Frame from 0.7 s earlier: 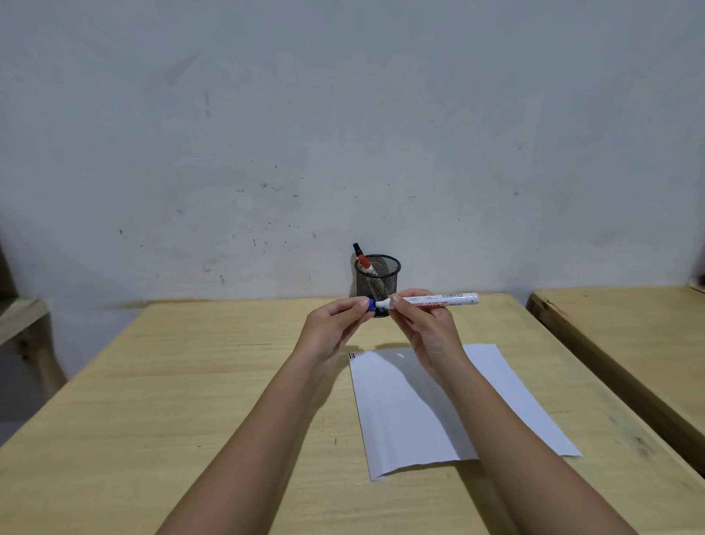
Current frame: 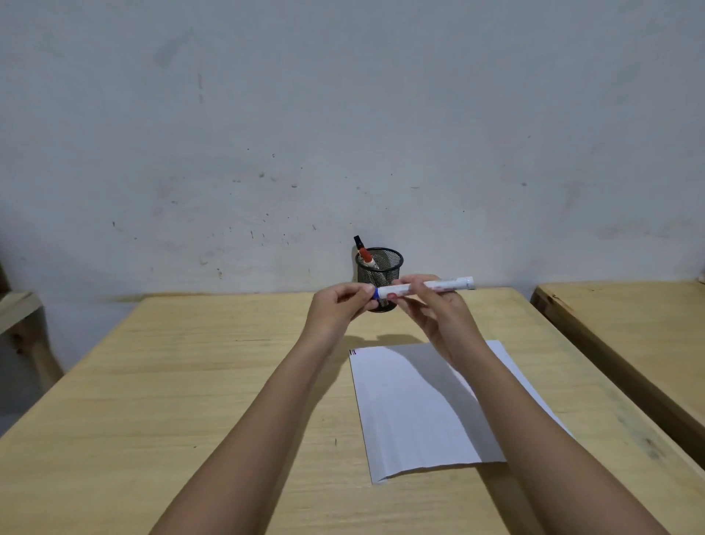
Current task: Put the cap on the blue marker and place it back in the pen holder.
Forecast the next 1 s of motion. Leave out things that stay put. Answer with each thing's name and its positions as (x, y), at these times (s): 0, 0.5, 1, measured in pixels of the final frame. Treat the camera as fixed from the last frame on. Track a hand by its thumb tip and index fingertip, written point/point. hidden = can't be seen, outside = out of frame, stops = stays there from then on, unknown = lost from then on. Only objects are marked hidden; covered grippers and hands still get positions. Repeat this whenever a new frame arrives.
white marker with blue cap: (416, 288) (393, 276) (418, 220)
left hand: (370, 289)/(376, 290) (372, 240)/(369, 232) (380, 290)/(370, 272)
right hand: (412, 280)/(404, 284) (395, 292)/(392, 277) (405, 226)/(416, 219)

